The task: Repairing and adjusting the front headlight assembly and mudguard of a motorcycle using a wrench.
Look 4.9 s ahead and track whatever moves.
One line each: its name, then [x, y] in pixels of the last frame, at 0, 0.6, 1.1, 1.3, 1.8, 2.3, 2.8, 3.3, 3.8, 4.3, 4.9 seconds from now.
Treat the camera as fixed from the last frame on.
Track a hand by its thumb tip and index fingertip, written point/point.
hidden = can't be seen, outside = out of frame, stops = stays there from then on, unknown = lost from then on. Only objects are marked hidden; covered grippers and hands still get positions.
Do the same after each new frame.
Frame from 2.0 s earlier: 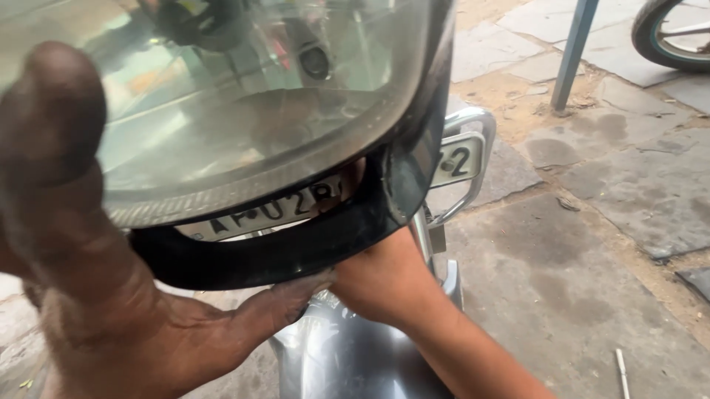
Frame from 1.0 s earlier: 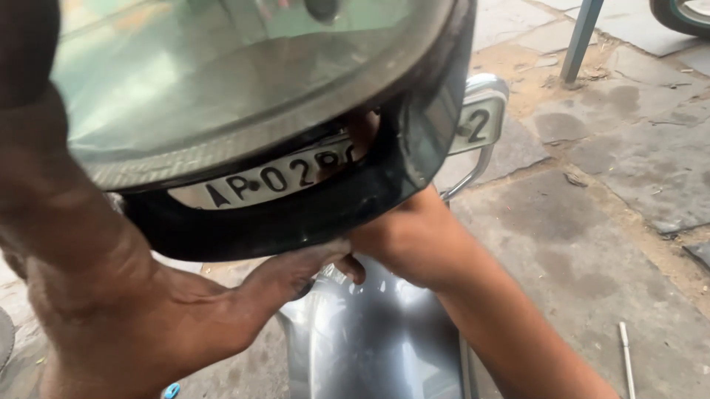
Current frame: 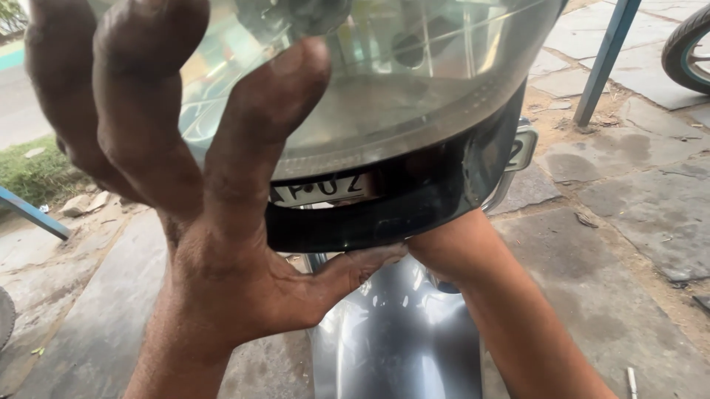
small metal bolt: hidden hidden hidden hidden hidden hidden hidden [455, 257] [430, 244] hidden hidden
left hand: [371, 238]/[308, 77] [364, 231]/[313, 76] [341, 243]/[277, 102] [330, 225]/[275, 99] [216, 248]/[176, 226] [265, 183]/[222, 164] [279, 163]/[254, 163] [285, 166]/[254, 158] [284, 163]/[255, 161] [264, 167]/[244, 170] [262, 169]/[233, 162]
right hand: [368, 183]/[369, 143] [521, 302]/[507, 259] [340, 215]/[336, 168] [332, 216]/[323, 164] [352, 188]/[350, 160] [343, 188]/[342, 155] [466, 263]/[459, 225] [477, 257]/[449, 252] [441, 252]/[430, 228] [347, 187]/[342, 170] [339, 176]/[353, 150]

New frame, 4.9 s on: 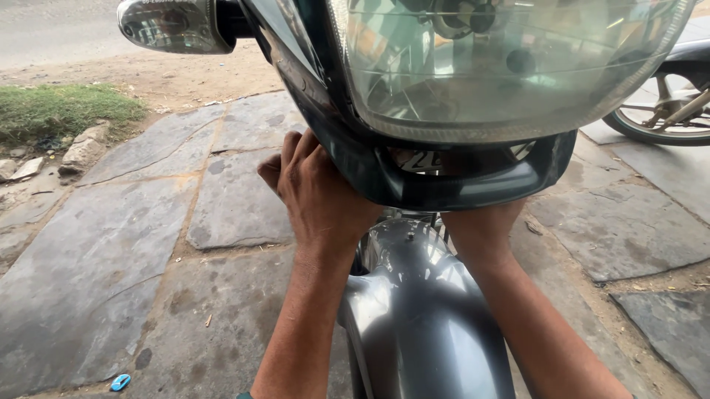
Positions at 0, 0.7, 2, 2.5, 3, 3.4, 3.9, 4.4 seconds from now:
left hand: [387, 154]/[360, 143] [379, 157]/[359, 142] [370, 156]/[360, 131] [374, 160]/[362, 142] stops
right hand: [436, 170]/[460, 149] [437, 172]/[484, 155] [426, 151]/[449, 136] [433, 157]/[450, 144] [416, 152]/[434, 133] [430, 147]/[445, 134] [429, 150]/[446, 140] [416, 152]/[430, 142]

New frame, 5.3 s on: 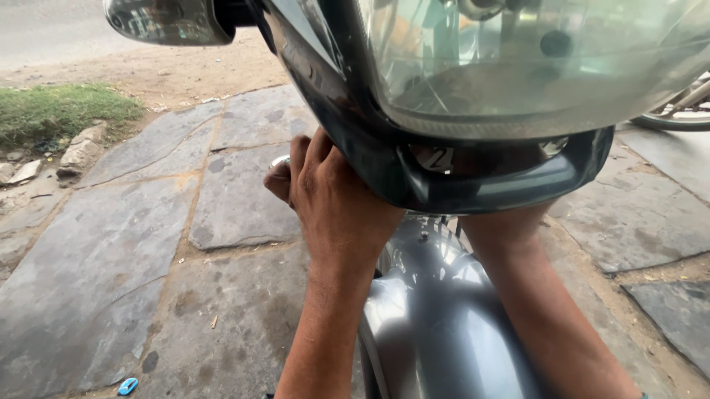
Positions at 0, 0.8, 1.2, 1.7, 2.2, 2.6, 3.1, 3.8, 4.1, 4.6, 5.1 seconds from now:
left hand: [394, 162]/[375, 136] [396, 161]/[377, 134] [398, 161]/[376, 136] [397, 164]/[379, 134] [401, 165]/[377, 135] [399, 168]/[373, 138] [401, 166]/[377, 138] [401, 169]/[377, 140] [402, 167]/[378, 139] [388, 202]/[340, 146] [455, 357]/[391, 309]
right hand: [434, 146]/[461, 123] [440, 146]/[452, 131] [453, 148]/[473, 143] [449, 152]/[475, 136] [452, 149]/[462, 136] [442, 150]/[466, 134] [443, 145]/[453, 137] [444, 151]/[466, 134] [443, 147]/[458, 133] [458, 157]/[474, 145] [450, 152]/[465, 148]

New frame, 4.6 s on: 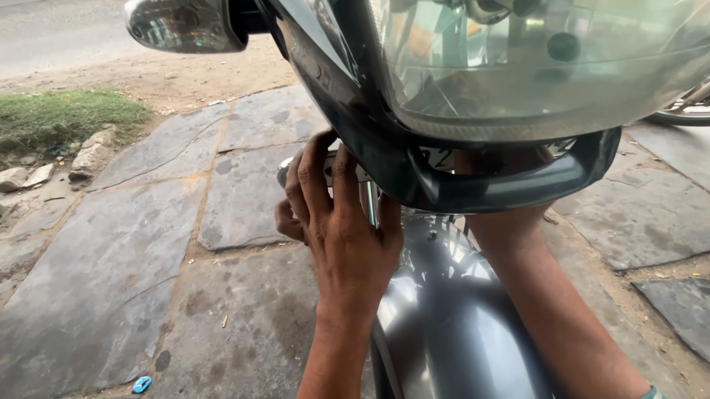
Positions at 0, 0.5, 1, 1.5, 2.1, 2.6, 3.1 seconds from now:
left hand: [390, 187]/[344, 134] [455, 330]/[394, 286] outside/[488, 398] outside/[485, 378] outside [453, 395]/[439, 358] [515, 369]/[500, 325]
right hand: [455, 144]/[469, 132] [446, 139]/[461, 135] [446, 138]/[453, 129] [443, 135]/[462, 125] [444, 135]/[474, 125] [486, 221]/[482, 196] [507, 322]/[499, 314]

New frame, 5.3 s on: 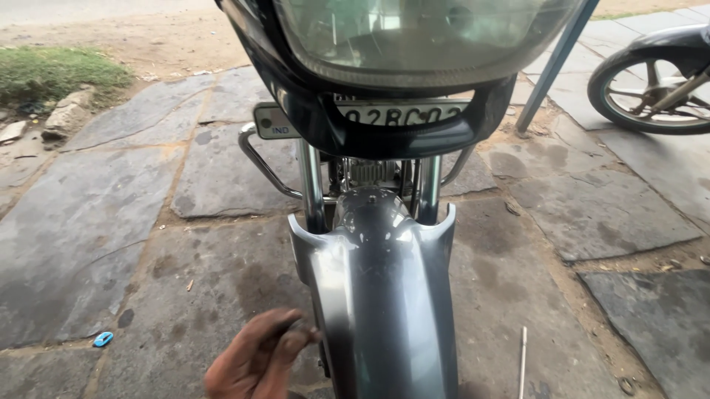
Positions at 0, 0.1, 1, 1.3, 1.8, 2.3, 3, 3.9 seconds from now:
left hand: [295, 332]/[294, 314] [321, 305]/[323, 287] [361, 208]/[365, 195] [355, 198]/[348, 167] [363, 210]/[358, 180] [357, 216]/[352, 183] [335, 210]/[347, 185] [328, 209]/[330, 181]

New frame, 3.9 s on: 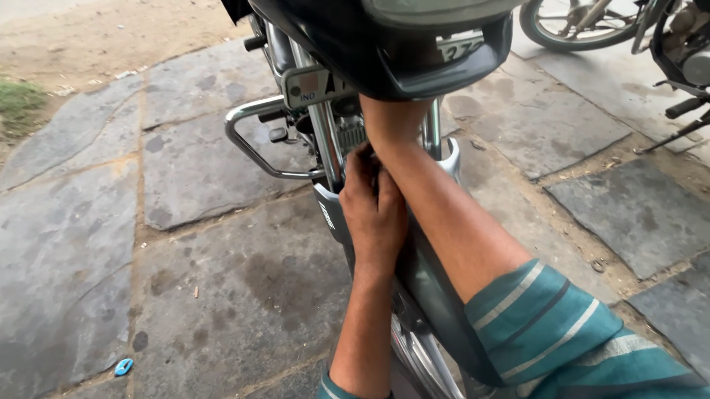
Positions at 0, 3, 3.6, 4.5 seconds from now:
metal T-handle socket wrench: hidden [545, 207] [538, 181] [537, 176]
left hand: [381, 167]/[373, 144] [544, 133]/[546, 130] [483, 85]/[496, 97] [481, 87]/[502, 91]
right hand: [366, 65]/[379, 52] [605, 292]/[604, 260] [578, 246]/[573, 203] [603, 248]/[569, 213]

